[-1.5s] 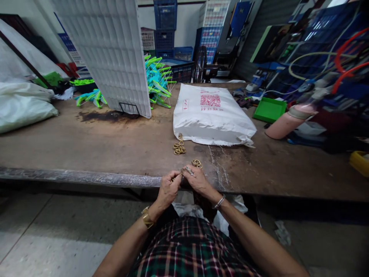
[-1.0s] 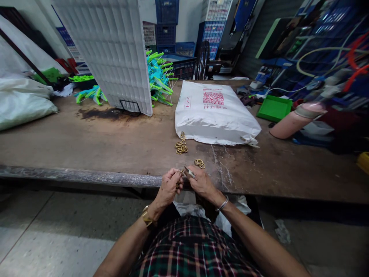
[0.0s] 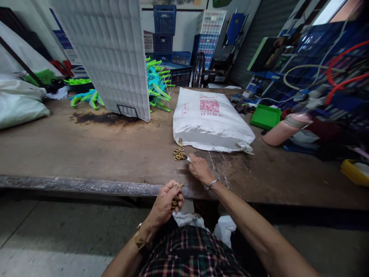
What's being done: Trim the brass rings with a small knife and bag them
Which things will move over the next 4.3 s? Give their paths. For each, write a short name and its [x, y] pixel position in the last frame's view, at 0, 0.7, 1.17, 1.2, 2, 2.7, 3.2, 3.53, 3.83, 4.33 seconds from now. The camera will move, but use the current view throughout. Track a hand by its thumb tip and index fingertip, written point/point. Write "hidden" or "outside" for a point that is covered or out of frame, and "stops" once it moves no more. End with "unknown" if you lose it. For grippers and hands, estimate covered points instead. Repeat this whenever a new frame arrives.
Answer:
small knife: [187, 158] [184, 141] [194, 157] [195, 159] [195, 176] [193, 180] [184, 185] [215, 174] [221, 176] [222, 177]
handful of brass rings: [175, 203] [166, 187] [169, 180] [170, 180] [173, 190] [176, 199] [185, 209] [191, 216] [199, 219] hidden
brass ring: hidden [180, 143] [185, 166] [186, 168] [186, 184] [184, 183] [181, 185] [199, 204] hidden hidden
left hand: [178, 184]/[178, 192] [171, 175]/[170, 179] [178, 175]/[178, 170] [178, 176]/[179, 170] [189, 186]/[187, 189] [182, 183]/[180, 189] [182, 186]/[180, 192] [201, 203]/[196, 209] [206, 207]/[206, 210] [207, 208]/[204, 209]
right hand: [191, 163]/[189, 159] [183, 143]/[183, 144] [189, 163]/[186, 160] [189, 166]/[186, 163] [188, 181]/[189, 185] [186, 180]/[187, 186] [188, 188]/[184, 186] [214, 177]/[211, 178] [224, 179]/[221, 175] [224, 180]/[220, 176]

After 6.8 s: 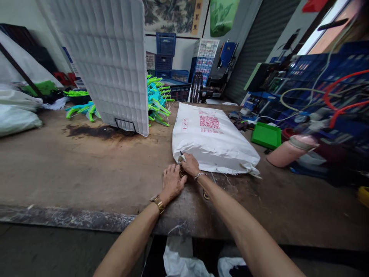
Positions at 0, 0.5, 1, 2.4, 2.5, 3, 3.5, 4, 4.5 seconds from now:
small knife: [183, 156] [188, 161] [204, 174] [213, 220] [214, 220] [214, 218] [201, 229] [195, 217] [186, 167]
pile of brass rings: [181, 172] [186, 181] [191, 191] stops
brass ring: hidden hidden [199, 178] [203, 229] [204, 230] [204, 230] [201, 233] [200, 239] [176, 226]
left hand: [185, 176]/[180, 166] [196, 194]/[193, 180] [183, 185]/[184, 180] [206, 234]/[204, 237] [208, 235]/[206, 239] [206, 234]/[204, 240] [204, 234]/[200, 240] [205, 246]/[200, 257] [179, 223]/[176, 220]
right hand: [181, 159]/[181, 157] [189, 166]/[186, 164] [200, 179]/[198, 179] [205, 224]/[208, 232] [206, 224]/[209, 233] [205, 221]/[204, 230] [206, 238]/[199, 236] [204, 225]/[198, 218] [185, 171]/[187, 170]

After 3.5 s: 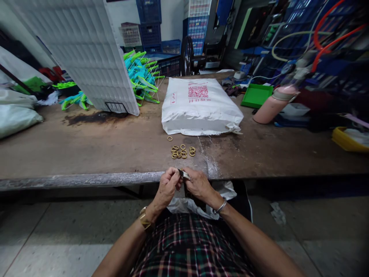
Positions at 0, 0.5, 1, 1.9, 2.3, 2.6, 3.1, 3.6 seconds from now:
small knife: [184, 174] [180, 168] [174, 135] [170, 162] [175, 163] [177, 164] [177, 168] [172, 171]
brass ring: [179, 172] [176, 174] [161, 171] hidden hidden hidden hidden hidden
brass ring: [170, 138] [170, 138] [169, 138] [162, 164] [165, 169] [166, 170] [165, 168] [163, 170]
left hand: [180, 171]/[180, 178] [178, 176]/[178, 185] [162, 168]/[161, 168] [163, 164]/[165, 169] [166, 169]/[169, 173] [168, 169]/[169, 175] stops
right hand: [187, 179]/[182, 179] [187, 172]/[183, 169] [173, 138]/[175, 138] [167, 164]/[168, 167] [169, 164]/[172, 173] [170, 165]/[174, 171] [172, 168]/[174, 174] [177, 175]/[172, 174]

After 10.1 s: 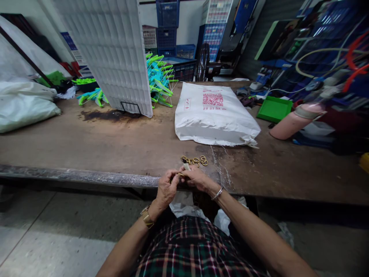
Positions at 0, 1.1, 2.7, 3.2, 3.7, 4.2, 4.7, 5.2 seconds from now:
small knife: [187, 165] [188, 168] [181, 155] [179, 153] [177, 163] [186, 163] [186, 165] [185, 166]
right hand: [180, 174]/[181, 174] [181, 171]/[184, 177] [185, 159]/[185, 158] [183, 160]/[183, 155] [179, 168]/[177, 167] [180, 166]/[181, 175] stops

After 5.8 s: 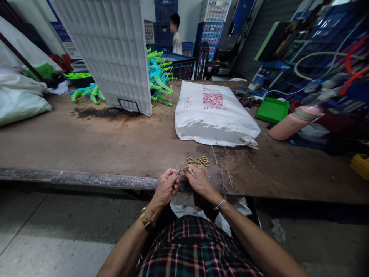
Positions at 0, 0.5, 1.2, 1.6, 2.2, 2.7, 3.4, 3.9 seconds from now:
small knife: [190, 171] [183, 176] [191, 155] [188, 156] [186, 169] [193, 176] [201, 193] [198, 195]
brass ring: hidden hidden hidden hidden [177, 176] [185, 184] [196, 191] [197, 194]
left hand: [178, 172]/[177, 176] [179, 172]/[177, 177] [172, 172]/[173, 175] [172, 172]/[170, 175] [177, 174]/[177, 177] [186, 183]/[186, 188] [197, 193]/[193, 197] [198, 194]/[194, 198]
right hand: [186, 170]/[185, 175] [186, 179]/[184, 178] [190, 158]/[194, 158] [189, 160]/[189, 159] [181, 169]/[181, 174] [187, 179]/[188, 185] [199, 194]/[196, 197] [203, 199]/[196, 195]

